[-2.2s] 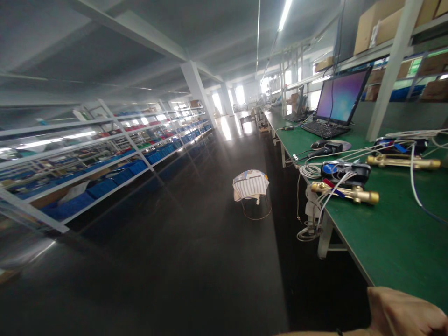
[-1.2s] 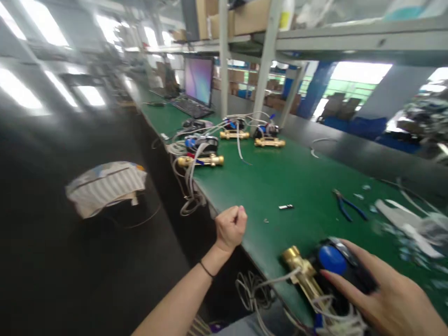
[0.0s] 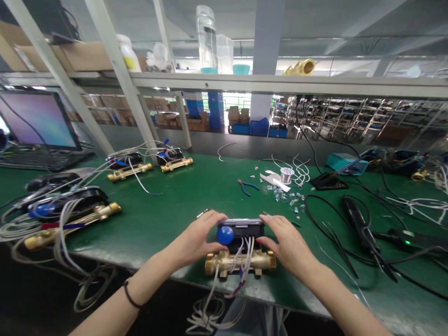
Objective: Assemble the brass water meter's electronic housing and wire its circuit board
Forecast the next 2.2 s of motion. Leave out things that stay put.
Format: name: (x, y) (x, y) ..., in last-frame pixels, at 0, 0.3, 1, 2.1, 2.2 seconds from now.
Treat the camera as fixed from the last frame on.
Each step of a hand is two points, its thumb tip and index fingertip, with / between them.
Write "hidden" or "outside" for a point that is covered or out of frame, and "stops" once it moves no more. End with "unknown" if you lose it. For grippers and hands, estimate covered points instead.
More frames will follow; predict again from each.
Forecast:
left hand: (225, 244)/(229, 223) (228, 247)/(226, 226) (223, 245)/(209, 232) (237, 277)/(226, 230) (237, 276)/(227, 231)
right hand: (262, 238)/(259, 218) (268, 232)/(261, 226) (245, 251)/(242, 249) (246, 230)/(236, 215) (255, 217)/(249, 202)

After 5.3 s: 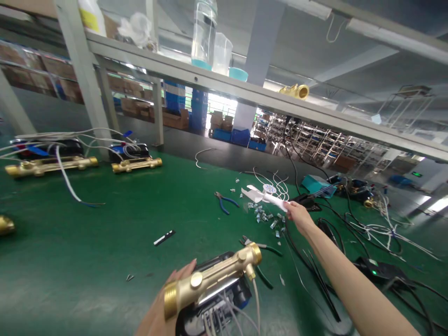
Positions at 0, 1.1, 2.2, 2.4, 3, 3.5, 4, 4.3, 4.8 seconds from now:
brass water meter with black housing and blue cap: (212, 289) (234, 281) (236, 281) stops
white glue tube: (275, 201) (241, 328) outside outside outside outside (245, 335) stops
left hand: (198, 320)/(200, 270) (207, 335)/(203, 272) stops
right hand: (283, 200)/(283, 201) outside unknown

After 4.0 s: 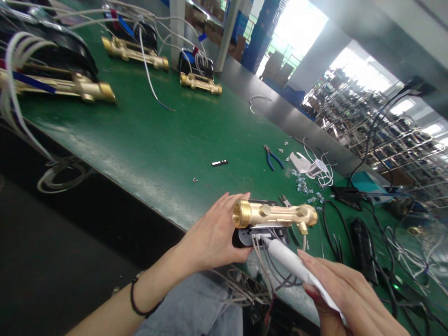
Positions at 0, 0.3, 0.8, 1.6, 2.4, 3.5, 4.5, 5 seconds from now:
white glue tube: (297, 267) (297, 267) (295, 264) (294, 268) (334, 252) (307, 177) stops
left hand: (248, 247)/(254, 203) (248, 247)/(254, 204) (248, 247)/(253, 200) (249, 247)/(252, 199) (243, 240)/(253, 199) (242, 244)/(251, 197) (222, 161)/(216, 156) (222, 163)/(216, 161)
right hand: (313, 292)/(301, 264) (312, 292)/(300, 263) (308, 290)/(298, 259) (308, 296)/(297, 264) (370, 255)/(353, 249) unknown

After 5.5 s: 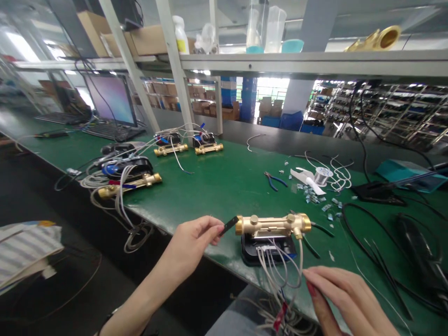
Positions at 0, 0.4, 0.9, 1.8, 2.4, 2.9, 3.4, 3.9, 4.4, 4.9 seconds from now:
small black plastic cable clamp strip: (230, 224) (263, 304) (258, 302) (261, 246) (263, 246) (264, 246) (267, 249) (265, 248) (268, 248) (269, 249)
left hand: (224, 225)/(225, 234) (262, 300)/(262, 318) (267, 313)/(270, 313) (244, 269)/(250, 251) (246, 263)/(254, 248) (249, 263)/(259, 249) (250, 265)/(260, 250) (242, 263)/(248, 252) (253, 272)/(262, 265) (256, 266)/(265, 264)
right hand: (309, 292)/(300, 276) (275, 307)/(263, 292) (262, 304)/(256, 313) (273, 264)/(267, 250) (271, 257)/(265, 245) (273, 262)/(266, 244) (280, 268)/(273, 248) (279, 268)/(272, 248) (277, 266)/(271, 248) (277, 272)/(272, 251)

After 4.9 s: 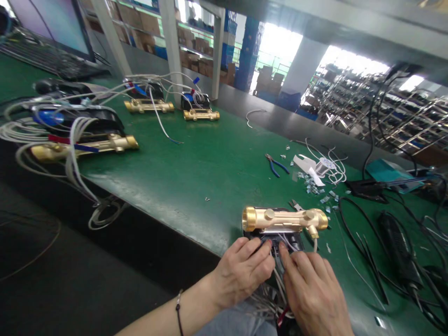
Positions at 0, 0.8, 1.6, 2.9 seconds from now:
small silver screw: (209, 198) (209, 198) (208, 199) (278, 243)
left hand: (266, 266)/(273, 261) (272, 268)/(268, 266) (269, 267)/(265, 268) (270, 266)/(271, 259)
right hand: (286, 270)/(280, 246) (210, 194)/(208, 196) (210, 200)/(210, 200) (283, 248)/(281, 250)

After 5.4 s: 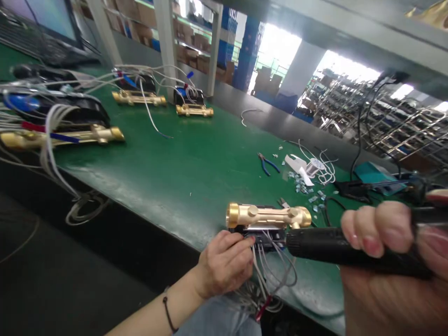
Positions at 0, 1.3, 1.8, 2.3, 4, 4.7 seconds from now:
black electric screwdriver: hidden (352, 215) (345, 202) (327, 207) (367, 243) hidden
left hand: (250, 258)/(254, 256) (252, 258)/(255, 254) (252, 257)/(255, 254) (252, 258)/(255, 256) (240, 265)/(245, 262) (244, 272)/(244, 265)

